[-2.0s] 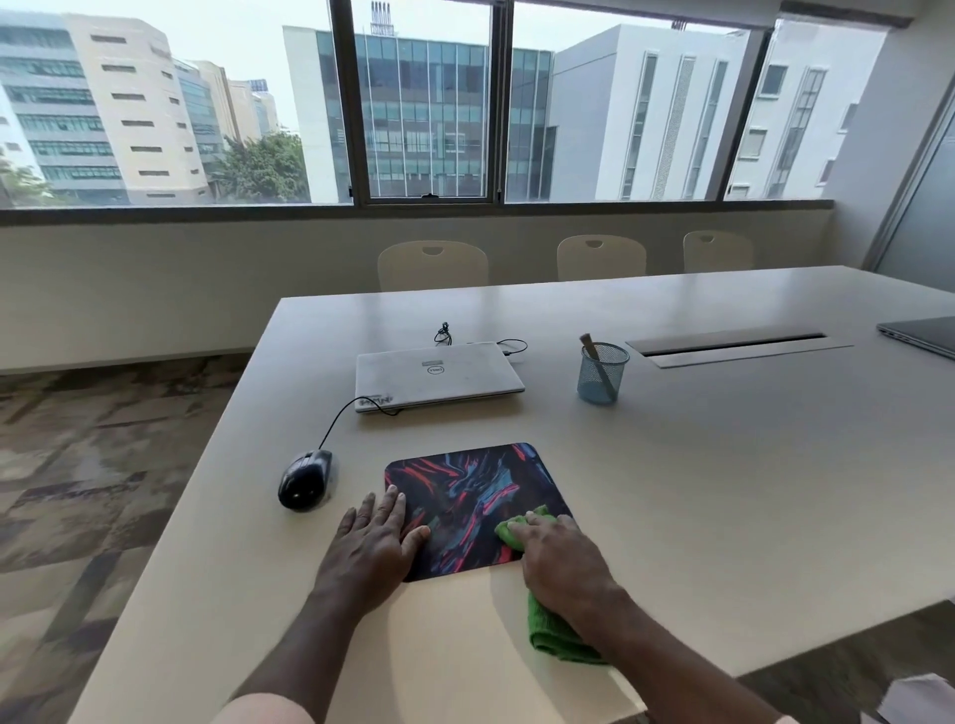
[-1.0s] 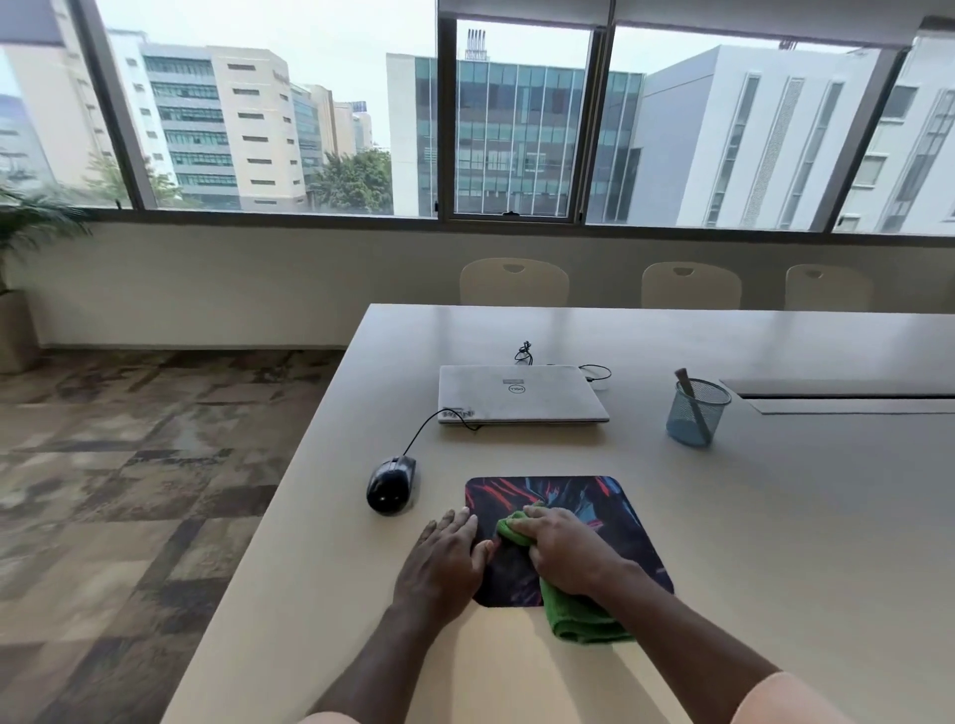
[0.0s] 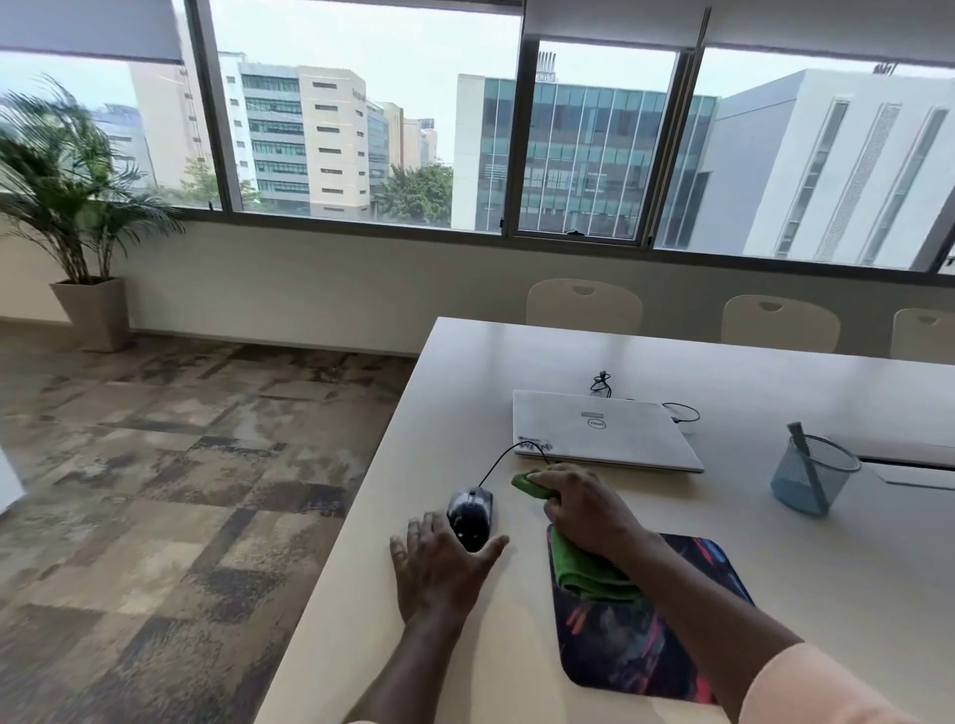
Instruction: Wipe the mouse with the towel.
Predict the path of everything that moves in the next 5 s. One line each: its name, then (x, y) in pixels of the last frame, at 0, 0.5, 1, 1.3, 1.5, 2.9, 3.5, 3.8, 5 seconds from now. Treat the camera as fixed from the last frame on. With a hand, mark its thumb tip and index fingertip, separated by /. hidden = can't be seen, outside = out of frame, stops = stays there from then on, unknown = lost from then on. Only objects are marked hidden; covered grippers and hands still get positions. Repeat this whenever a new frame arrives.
green towel: (579, 564) (514, 526) (513, 532) (523, 530) (532, 525) (531, 556) (522, 580) (530, 606) (558, 567)
left hand: (504, 528)/(441, 508) (494, 526)/(442, 508) (494, 526)/(448, 508) (496, 527)/(447, 511) (497, 528)/(446, 508) (498, 528)/(447, 513) (494, 528)/(450, 517) (465, 536)/(452, 519) (493, 525)/(449, 513)
right hand: (551, 502)/(526, 474) (483, 486)/(469, 476) (476, 495)/(447, 500) (495, 493)/(475, 499) (499, 490)/(458, 497) (482, 523)/(454, 513) (490, 520)/(463, 507) (481, 550)/(456, 541) (535, 548)/(586, 503)

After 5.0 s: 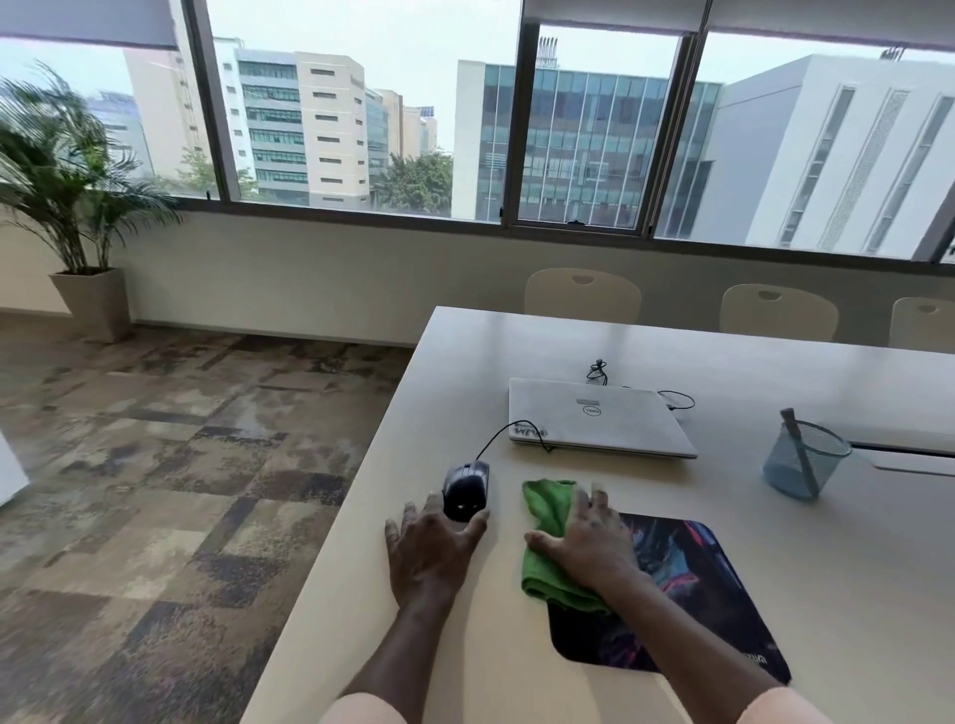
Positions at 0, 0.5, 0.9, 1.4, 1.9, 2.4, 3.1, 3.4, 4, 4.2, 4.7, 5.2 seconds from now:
green towel: (551, 549) (520, 504) (506, 532) (504, 555) (499, 545) (494, 563) (463, 619) (470, 677) (474, 699) (471, 701) (475, 696) (489, 685)
black wired mouse: (466, 490) (463, 482) (462, 479) (450, 482) (454, 479) (448, 477) (460, 487) (469, 494) (471, 515) (470, 517) (484, 511) (475, 518)
left hand: (486, 508)/(444, 497) (481, 499)/(448, 484) (482, 498)/(449, 482) (475, 501)/(443, 486) (477, 501)/(450, 487) (470, 498)/(448, 484) (482, 508)/(452, 493) (493, 512)/(456, 491) (498, 537)/(456, 519) (496, 546)/(455, 526) (514, 526)/(498, 531) (567, 549)/(559, 577)
right hand: (528, 530)/(579, 487) (518, 472)/(523, 446) (482, 496)/(470, 466) (488, 513)/(468, 511) (475, 509)/(462, 485) (456, 532)/(448, 523) (470, 649)/(443, 595) (484, 718)/(437, 658) outside/(443, 693) outside/(444, 695) outside/(447, 682) outside/(485, 713)

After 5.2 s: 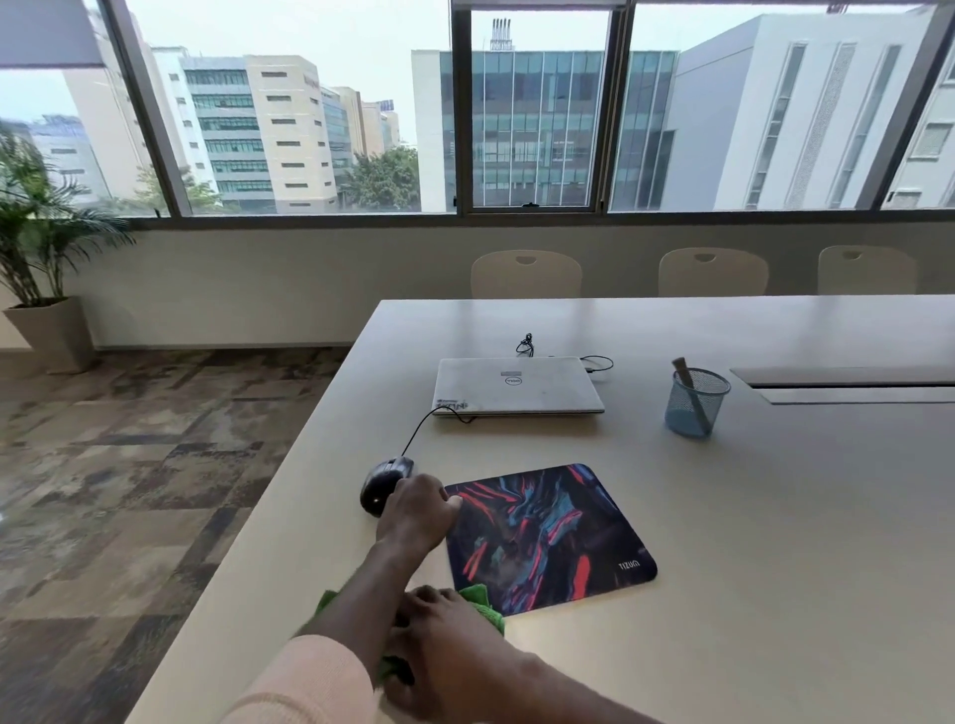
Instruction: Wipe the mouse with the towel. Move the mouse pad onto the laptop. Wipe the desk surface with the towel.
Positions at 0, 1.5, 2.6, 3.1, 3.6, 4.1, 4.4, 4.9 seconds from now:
green towel: (410, 630) (468, 641) (468, 641) (421, 668) (436, 630) (686, 533) (718, 546) (640, 545)
dark mouse pad with red and blue pattern: (545, 534) (534, 478) (518, 434) stops
left hand: (458, 499)/(446, 523) (475, 451)/(460, 453) (475, 430)/(484, 428) (432, 515)/(432, 509) (396, 550)/(399, 565) (398, 572)/(400, 538) stops
right hand: (388, 668)/(373, 640) (607, 458)/(612, 453) (537, 438)/(539, 431) (401, 718)/(370, 604) (420, 667)/(395, 610) (662, 532)/(672, 497) (680, 549)/(700, 514) (646, 544)/(635, 511)

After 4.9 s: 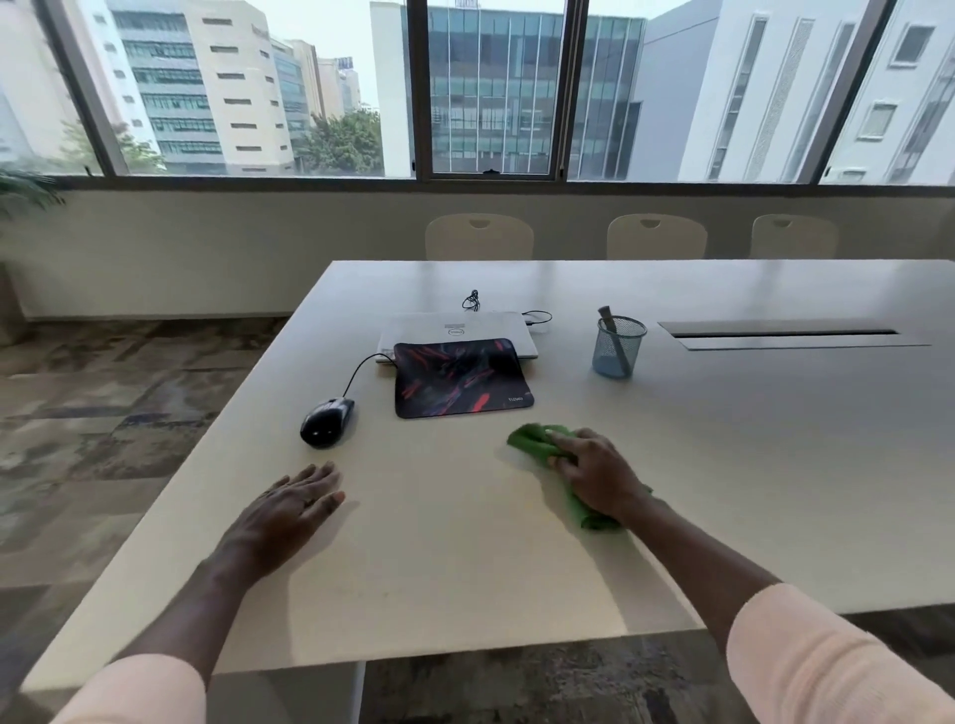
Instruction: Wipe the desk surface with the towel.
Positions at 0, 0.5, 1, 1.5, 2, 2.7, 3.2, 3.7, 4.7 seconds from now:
green towel: (564, 472) (571, 486) (602, 473) (483, 518) (535, 508) (488, 533) (445, 504) (379, 582) (406, 512)
left hand: (337, 493)/(339, 466) (335, 493)/(339, 466) (336, 494)/(339, 463) (336, 495)/(338, 464) (334, 494)/(338, 466) (273, 525)/(286, 501) (272, 534)/(282, 507) (266, 527)/(278, 512) (263, 531)/(271, 513)
right hand: (556, 458)/(551, 433) (540, 480)/(542, 448) (566, 462)/(573, 446) (445, 514)/(442, 484) (482, 508)/(489, 473) (412, 544)/(424, 502) (382, 512)/(384, 485) (315, 625)/(282, 602) (346, 529)/(346, 492)

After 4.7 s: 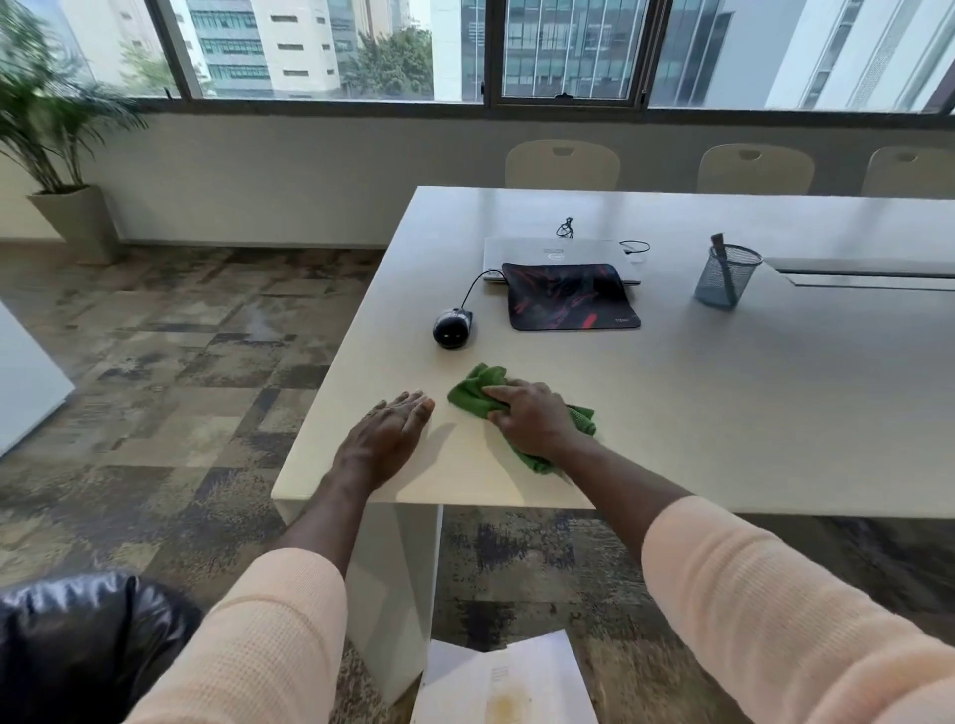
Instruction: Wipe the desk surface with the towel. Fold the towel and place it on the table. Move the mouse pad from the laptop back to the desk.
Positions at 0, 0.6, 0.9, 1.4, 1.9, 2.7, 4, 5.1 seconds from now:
green towel: (515, 415) (532, 471) (693, 431) (521, 490) (565, 409) (716, 354) (726, 361) (726, 361)
dark mouse pad with red and blue pattern: (569, 296) (569, 296) (569, 296) (569, 296) (569, 296) (569, 296) (573, 291) (583, 336)
left hand: (425, 406)/(421, 397) (440, 415)/(424, 396) (442, 418)/(423, 396) (435, 413)/(423, 396) (565, 367)/(554, 392) (700, 296)/(707, 322) (531, 302)/(519, 305) (519, 339)/(512, 341)
right hand: (490, 412)/(485, 384) (549, 477)/(515, 455) (671, 431)/(673, 403) (535, 514)/(489, 479) (579, 391)/(555, 385) (715, 309)/(708, 317) (640, 296)/(649, 307) (652, 350)/(661, 347)

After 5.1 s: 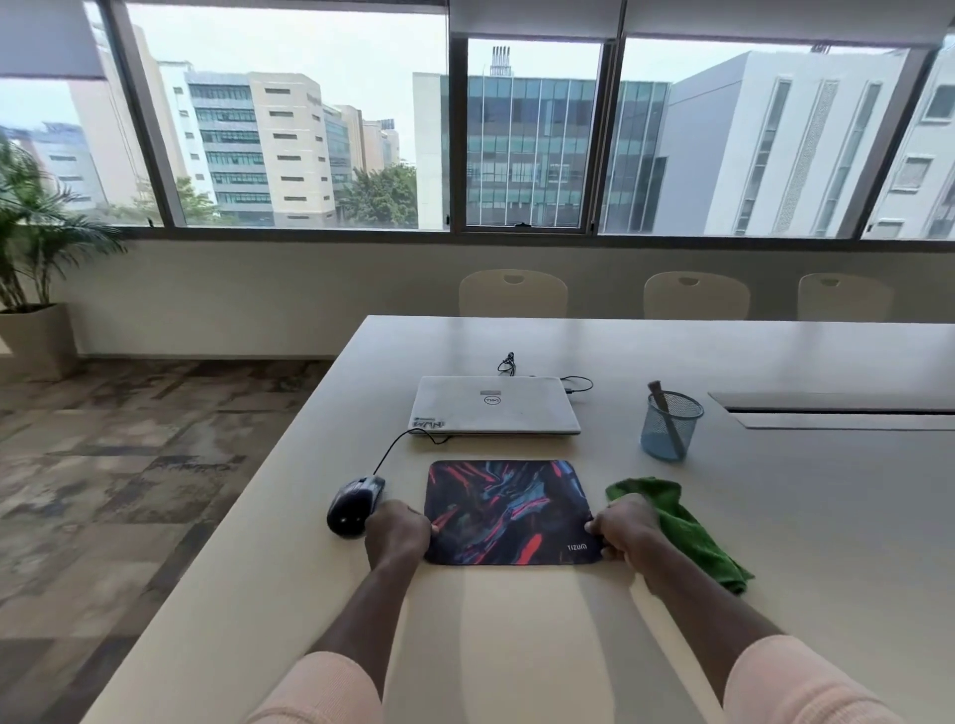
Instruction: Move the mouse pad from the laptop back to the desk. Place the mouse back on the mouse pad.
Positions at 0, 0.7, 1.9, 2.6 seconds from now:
black wired mouse: (355, 505) (354, 501) (427, 476) (506, 513)
left hand: (429, 523)/(422, 524) (385, 511)/(384, 521) (420, 466)/(410, 470) (502, 506)/(495, 510)
right hand: (589, 532)/(597, 530) (556, 510)/(567, 516) (435, 470)/(437, 468) (518, 511)/(519, 506)

